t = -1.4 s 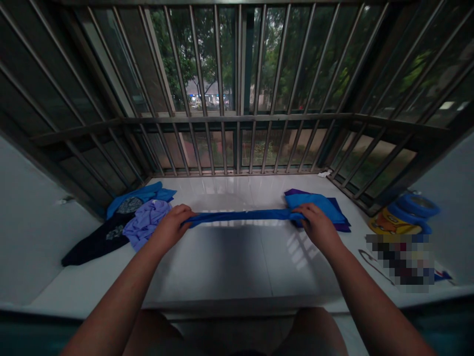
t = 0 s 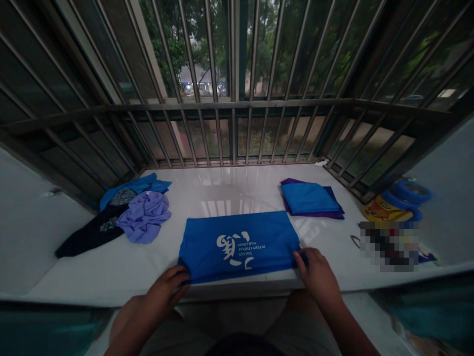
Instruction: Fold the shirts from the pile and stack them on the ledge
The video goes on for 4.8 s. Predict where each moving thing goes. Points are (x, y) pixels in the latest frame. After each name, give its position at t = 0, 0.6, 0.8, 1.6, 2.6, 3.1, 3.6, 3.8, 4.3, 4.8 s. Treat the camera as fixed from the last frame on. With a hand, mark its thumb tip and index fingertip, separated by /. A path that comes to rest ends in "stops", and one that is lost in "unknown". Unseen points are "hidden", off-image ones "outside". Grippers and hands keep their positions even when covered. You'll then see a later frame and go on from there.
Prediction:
blue T-shirt with white print: (239, 245) (229, 247) (226, 242) (223, 250) (253, 260) (288, 185) (310, 197) stops
lavender T-shirt with colorful print: (144, 217) (144, 217) (144, 217) (144, 217) (144, 217) (144, 217) (144, 217) (144, 217) (176, 216) (243, 260)
left hand: (187, 284)/(191, 280) (179, 270)/(184, 266) (185, 241)/(187, 236) (192, 239)/(201, 233) (197, 257)/(197, 253) (195, 255)/(196, 254) (195, 254)/(197, 254) (175, 239)/(175, 233) (194, 240)/(191, 230) (243, 280)/(247, 276)
right hand: (292, 254)/(295, 254) (262, 220)/(264, 215) (209, 251)/(205, 247) (193, 294)/(191, 285) (262, 224)/(261, 234) (309, 166)/(298, 171) (331, 212)/(329, 215) (302, 237)/(302, 235) (292, 245)/(292, 243) (254, 253)/(254, 249)

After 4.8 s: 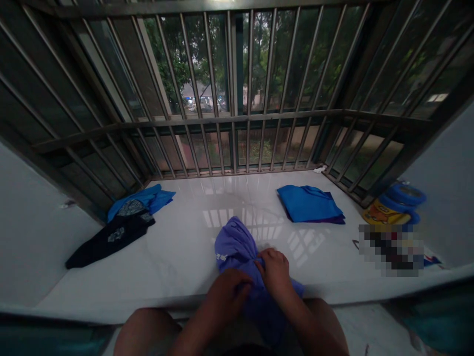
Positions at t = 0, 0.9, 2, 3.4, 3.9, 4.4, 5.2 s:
lavender T-shirt with colorful print: (246, 267) (257, 318) (243, 263) (216, 262) (229, 264) (227, 262) (236, 266)
left hand: (247, 287)/(251, 282) (229, 323)/(231, 310) (149, 292)/(154, 281) (208, 249)/(203, 239) (205, 271)/(203, 255) (179, 256)/(179, 247) (187, 282)/(187, 263)
right hand: (257, 260)/(257, 257) (271, 306)/(270, 292) (335, 264)/(325, 256) unknown

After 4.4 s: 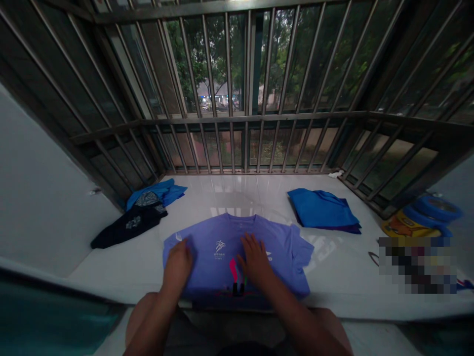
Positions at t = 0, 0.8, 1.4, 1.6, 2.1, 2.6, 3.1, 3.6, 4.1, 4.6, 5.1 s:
lavender T-shirt with colorful print: (233, 259) (243, 264) (243, 264) (242, 265) (242, 262) (235, 251) stops
left hand: (188, 248)/(188, 240) (194, 274)/(196, 256) (181, 268)/(186, 273) (178, 268)/(184, 272) (225, 248)/(224, 233) (218, 232)/(217, 219) (215, 228)/(214, 216) (215, 228)/(214, 216) (183, 232)/(186, 224) (181, 247)/(182, 241) (178, 249)/(184, 245)

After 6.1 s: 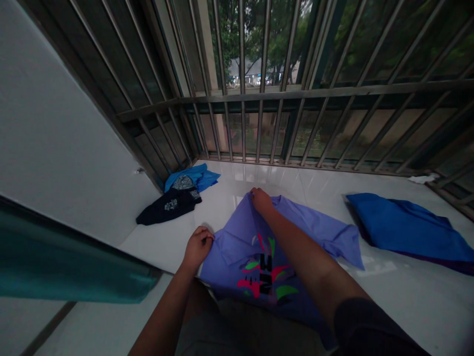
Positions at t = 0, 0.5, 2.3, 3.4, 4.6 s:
left hand: (209, 237)/(214, 240) (215, 235)/(214, 237) (286, 201)/(285, 206) (287, 198)/(285, 194) (278, 203)/(275, 201)
right hand: (250, 196)/(250, 193) (233, 266)/(232, 265) (294, 283)/(291, 282) (286, 254)/(284, 254) (335, 253)/(332, 255)

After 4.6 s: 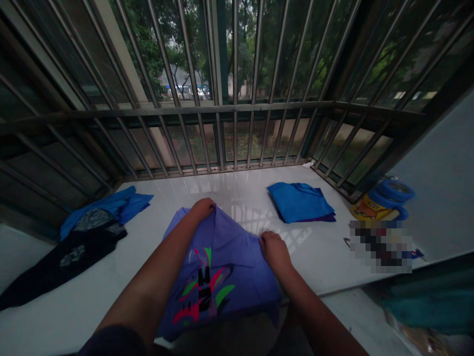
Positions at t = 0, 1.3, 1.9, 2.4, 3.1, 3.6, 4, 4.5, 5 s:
left hand: (217, 209)/(214, 207) (214, 197)/(212, 198) (216, 199)/(214, 199) (215, 199)/(213, 199) (215, 199)/(213, 199) (217, 199)/(215, 197) (252, 262)/(252, 257) (237, 264)/(243, 264) (226, 260)/(231, 248)
right hand: (262, 239)/(261, 241) (242, 249)/(239, 254) (241, 249)/(238, 257) (252, 239)/(251, 241) (251, 247)/(247, 242) (262, 237)/(261, 238) (261, 236)/(261, 237) (262, 236)/(261, 235) (260, 244)/(254, 242)

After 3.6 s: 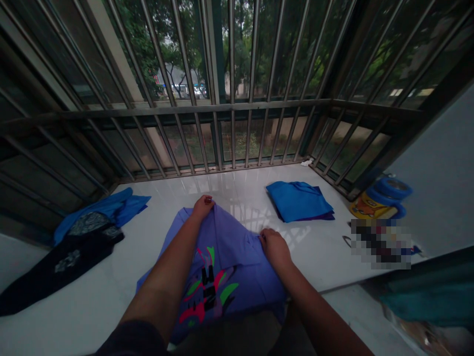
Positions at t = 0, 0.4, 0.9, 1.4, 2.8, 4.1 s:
left hand: (215, 200)/(213, 197) (252, 263)/(252, 257) (237, 265)/(243, 264) (226, 261)/(230, 249) (209, 269)/(219, 260) (195, 273)/(199, 267)
right hand: (262, 237)/(261, 238) (261, 236)/(261, 237) (262, 236)/(260, 236) (259, 245)/(253, 242) (258, 270)/(254, 271) (213, 271)/(214, 265)

